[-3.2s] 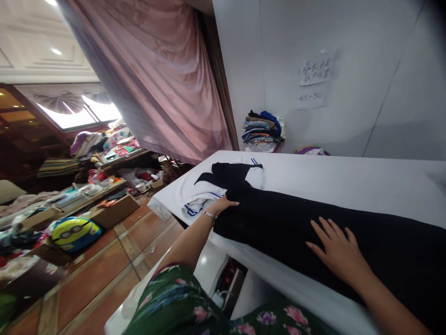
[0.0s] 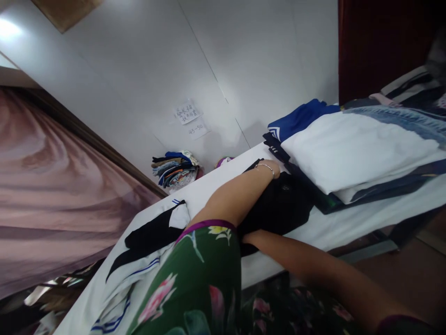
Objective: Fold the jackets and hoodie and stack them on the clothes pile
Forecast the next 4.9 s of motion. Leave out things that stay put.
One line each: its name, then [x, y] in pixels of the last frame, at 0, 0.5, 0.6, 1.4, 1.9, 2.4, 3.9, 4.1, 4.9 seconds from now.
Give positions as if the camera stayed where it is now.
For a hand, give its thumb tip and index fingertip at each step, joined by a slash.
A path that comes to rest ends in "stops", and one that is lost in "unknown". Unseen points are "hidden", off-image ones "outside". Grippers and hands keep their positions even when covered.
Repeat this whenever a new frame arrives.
black garment: hidden [282, 207] [281, 207] [259, 208] [264, 215] [264, 219] [263, 215] [260, 215] [265, 217]

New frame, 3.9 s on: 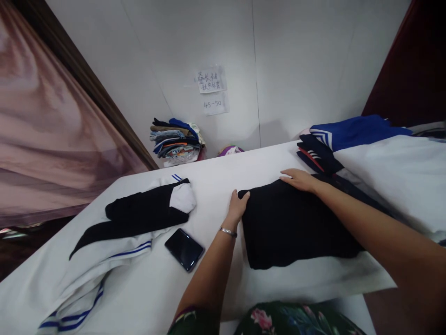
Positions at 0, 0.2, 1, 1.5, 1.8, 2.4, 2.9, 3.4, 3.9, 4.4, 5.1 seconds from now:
black garment: [296, 223] [298, 223] [303, 227] [301, 222] [305, 219] [299, 215] [302, 221] [294, 224] [290, 223] [288, 222] [277, 224]
left hand: [251, 193]/[243, 189] [272, 207]/[262, 193] [279, 220]/[271, 203] [277, 221]/[272, 203] [275, 262]/[269, 229] [259, 255]/[267, 230] [278, 230]/[269, 207] [286, 224]/[276, 205] [260, 213]/[251, 205] [255, 204]/[249, 199] [260, 216]/[251, 200]
right hand: [282, 178]/[282, 175] [276, 181]/[282, 184] [278, 187]/[289, 196] [284, 179]/[285, 181] [321, 220]/[307, 206] [352, 248]/[323, 228] [314, 239]/[304, 209] [289, 194]/[291, 181] [289, 195]/[292, 182] [284, 192]/[289, 179] [275, 196]/[278, 184]

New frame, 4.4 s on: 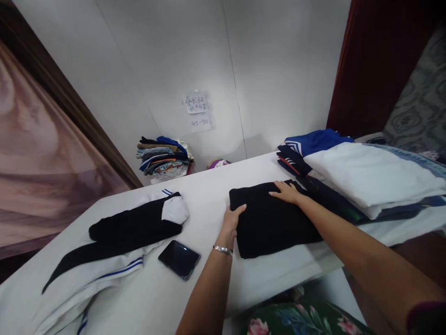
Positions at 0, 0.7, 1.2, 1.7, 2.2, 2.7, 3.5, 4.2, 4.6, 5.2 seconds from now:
black garment: [275, 219] [265, 222] [267, 222] [267, 218] [268, 220] [268, 224] [267, 220] stops
left hand: [245, 204]/[239, 202] [250, 215]/[241, 202] [252, 218]/[244, 206] [252, 219]/[245, 207] [242, 205]/[235, 199] [242, 207]/[236, 200] [229, 214]/[223, 211] stops
right hand: [269, 193]/[272, 183] [262, 198]/[263, 188] [265, 201]/[268, 191] [253, 221]/[251, 206] [253, 223]/[251, 207] [267, 197]/[271, 187] [277, 204]/[274, 204] [274, 211]/[273, 215] [276, 209]/[276, 213] [273, 214]/[272, 217]

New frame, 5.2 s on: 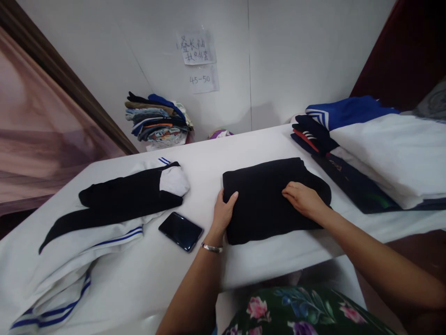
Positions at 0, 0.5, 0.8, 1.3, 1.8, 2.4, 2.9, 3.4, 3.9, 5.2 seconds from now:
left hand: [235, 192]/[227, 186] [235, 192]/[227, 186] [235, 192]/[228, 186] [236, 193]/[227, 186] [236, 193]/[228, 186] [236, 192]/[227, 186] [235, 192]/[228, 186] [235, 192]/[228, 186] [233, 192]/[226, 186] [227, 193]/[234, 194]
right hand: [285, 194]/[283, 197] [299, 181]/[298, 186] [323, 174]/[323, 167] [277, 166]/[279, 158] [285, 159]/[283, 157] [302, 209]/[293, 192] [325, 220]/[307, 201] [325, 223]/[306, 204] [337, 205]/[337, 194] [326, 175]/[323, 150]

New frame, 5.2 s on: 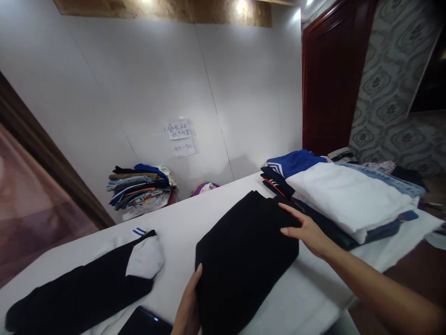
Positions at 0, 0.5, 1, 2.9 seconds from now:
black garment: [244, 259] [265, 176] [296, 160] hidden
white hoodie with black sleeves: [87, 284] [87, 284] [87, 284] [91, 303]
left hand: [204, 265]/[213, 263] [229, 190]/[230, 184] [294, 163]/[280, 160] [144, 298]/[130, 281]
right hand: [282, 229]/[278, 204] [304, 151]/[304, 134] [311, 150]/[312, 150] [252, 274]/[242, 264]

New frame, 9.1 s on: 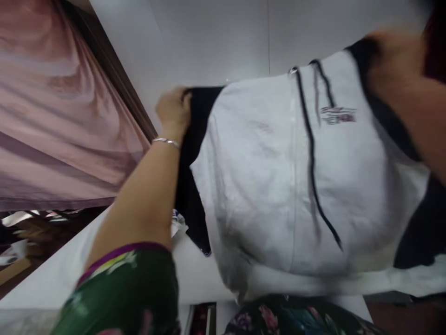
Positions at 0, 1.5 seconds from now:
white hoodie with black sleeves: [293, 177] [280, 228]
left hand: [192, 98]/[187, 91] [214, 255]/[215, 243]
right hand: [374, 63]/[350, 84] [356, 284]/[340, 264]

